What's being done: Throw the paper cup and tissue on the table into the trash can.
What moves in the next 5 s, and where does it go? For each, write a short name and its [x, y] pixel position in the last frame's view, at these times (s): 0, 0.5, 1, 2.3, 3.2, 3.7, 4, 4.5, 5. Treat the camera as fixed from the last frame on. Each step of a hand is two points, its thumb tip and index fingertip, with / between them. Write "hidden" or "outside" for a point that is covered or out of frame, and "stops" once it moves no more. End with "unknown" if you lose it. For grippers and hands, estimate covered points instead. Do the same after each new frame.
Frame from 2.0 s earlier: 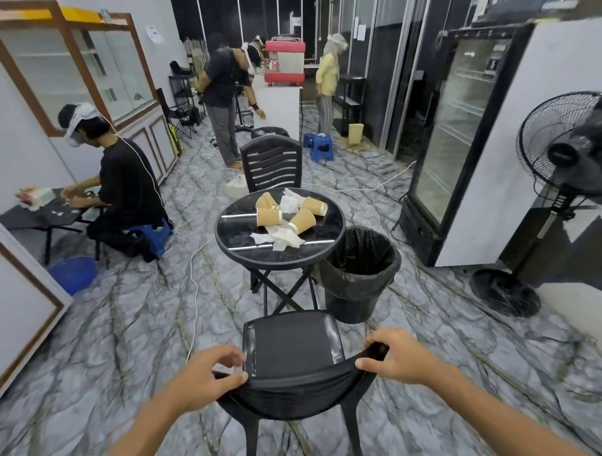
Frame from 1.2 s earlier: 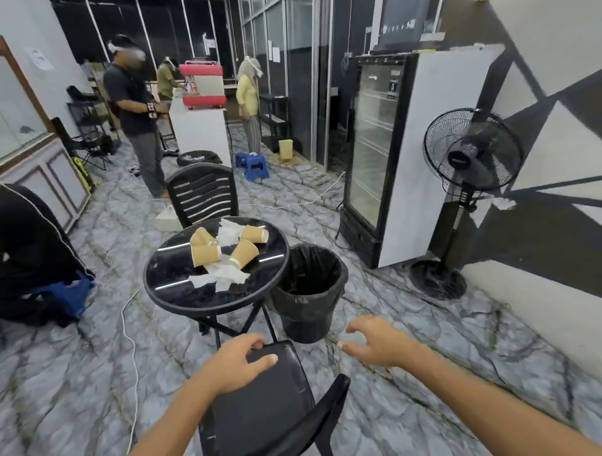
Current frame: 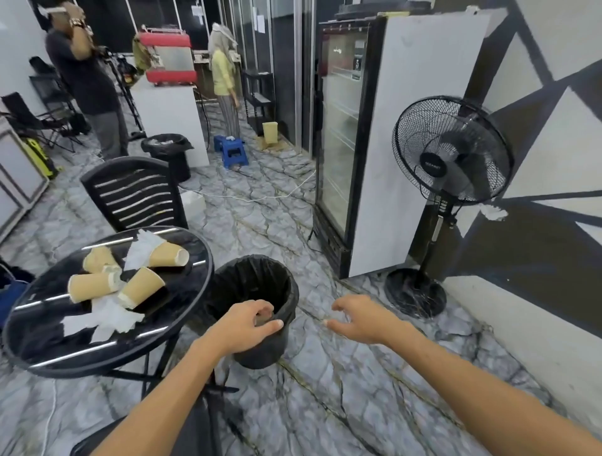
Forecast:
brown paper cup: [141, 287] [141, 287] [141, 287] [141, 287] [149, 287] [168, 269] [206, 242] [237, 251] [239, 293]
brown paper cup: [169, 256] [169, 256] [169, 256] [169, 256] [162, 256] [179, 246] [218, 229] [252, 238] [251, 276]
left hand: [281, 320]/[274, 306] [282, 261]/[274, 255] [280, 229]/[269, 228] [168, 238]/[155, 240] [172, 276]/[138, 266] [189, 259]/[154, 252] [223, 236]/[193, 229] [251, 243]/[226, 240] [253, 286]/[231, 285]
right hand: [325, 319]/[336, 310] [316, 254]/[323, 249] [304, 211]/[308, 216] [188, 221]/[190, 220] [161, 259]/[165, 242] [185, 247]/[181, 231] [222, 229]/[220, 215] [255, 238]/[254, 225] [257, 277]/[252, 264]

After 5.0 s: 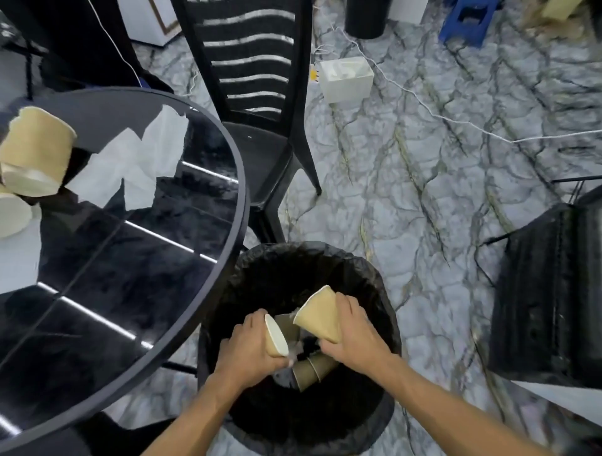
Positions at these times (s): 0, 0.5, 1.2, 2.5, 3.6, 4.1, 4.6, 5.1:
brown paper cup: [9, 212] [9, 212] [9, 212] [9, 212] outside outside [101, 165] [217, 207]
dented brown paper cup: [37, 151] [37, 151] [37, 151] [37, 151] [17, 134] [49, 115] [187, 137] [292, 196]
left hand: [295, 361]/[267, 312] [287, 360]/[259, 314] [301, 359]/[269, 309] outside outside outside [114, 185]/[81, 126] [237, 241]/[207, 170]
right hand: [319, 342]/[335, 294] [305, 338]/[321, 298] [313, 338]/[332, 286] outside/[53, 124] [6, 152]/[38, 106] [35, 130]/[66, 90] [179, 154]/[207, 118] [287, 212]/[309, 164]

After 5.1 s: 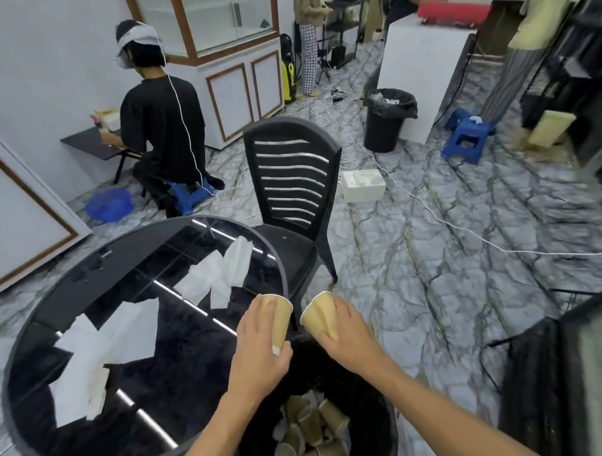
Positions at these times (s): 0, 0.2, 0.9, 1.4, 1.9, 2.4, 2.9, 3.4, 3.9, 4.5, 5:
brown paper cup: [277, 322] [298, 337] [291, 398] [290, 423] hidden hidden hidden hidden hidden hidden hidden
dented brown paper cup: [321, 317] [339, 335] [333, 395] [330, 419] hidden hidden hidden hidden hidden hidden hidden
large bunch of white tissues: [99, 350] [99, 350] [99, 350] [99, 350] [99, 350] [99, 350] [99, 350] [104, 329] [132, 304] [151, 323] [156, 337]
small bunch of white tissues: [216, 274] [216, 274] [216, 274] [216, 274] [216, 274] [216, 274] [216, 274] [214, 274] [204, 278] [212, 303] [225, 316]
left hand: [287, 346]/[276, 301] [307, 364]/[300, 316] [303, 423]/[289, 376] [296, 426]/[282, 388] [298, 408]/[289, 374] [231, 377]/[221, 346] [127, 383]/[107, 364] [134, 340]/[101, 316] [144, 314]/[135, 300] [142, 345]/[138, 323] [146, 362]/[147, 341]
right hand: [318, 328]/[332, 295] [336, 348]/[350, 317] [331, 406]/[343, 370] [322, 408]/[332, 376] [318, 384]/[323, 353] [273, 332]/[282, 309] [221, 306]/[236, 283] [197, 275]/[225, 248] [192, 285]/[203, 264] [209, 310]/[200, 292] [224, 326]/[224, 309]

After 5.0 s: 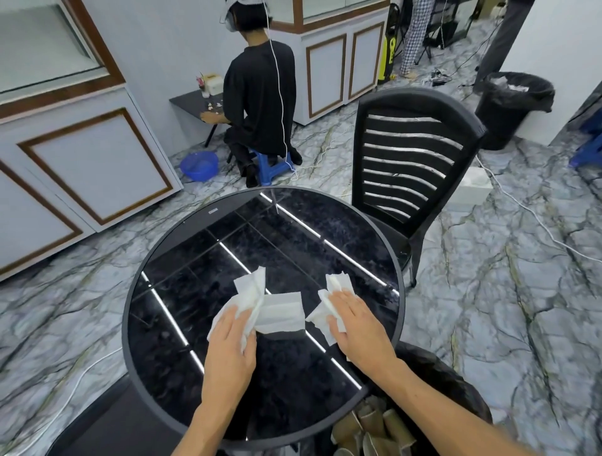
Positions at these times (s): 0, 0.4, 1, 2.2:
large bunch of white tissues: [256, 307] [269, 324] [343, 334] [385, 431]
small bunch of white tissues: [329, 304] [345, 320] [422, 343] [454, 445]
left hand: [250, 333]/[252, 310] [265, 351]/[268, 330] [342, 358]/[344, 338] [388, 452]/[380, 440]
right hand: [332, 315]/[331, 296] [348, 332]/[345, 311] [426, 354]/[423, 335] outside/[456, 438]

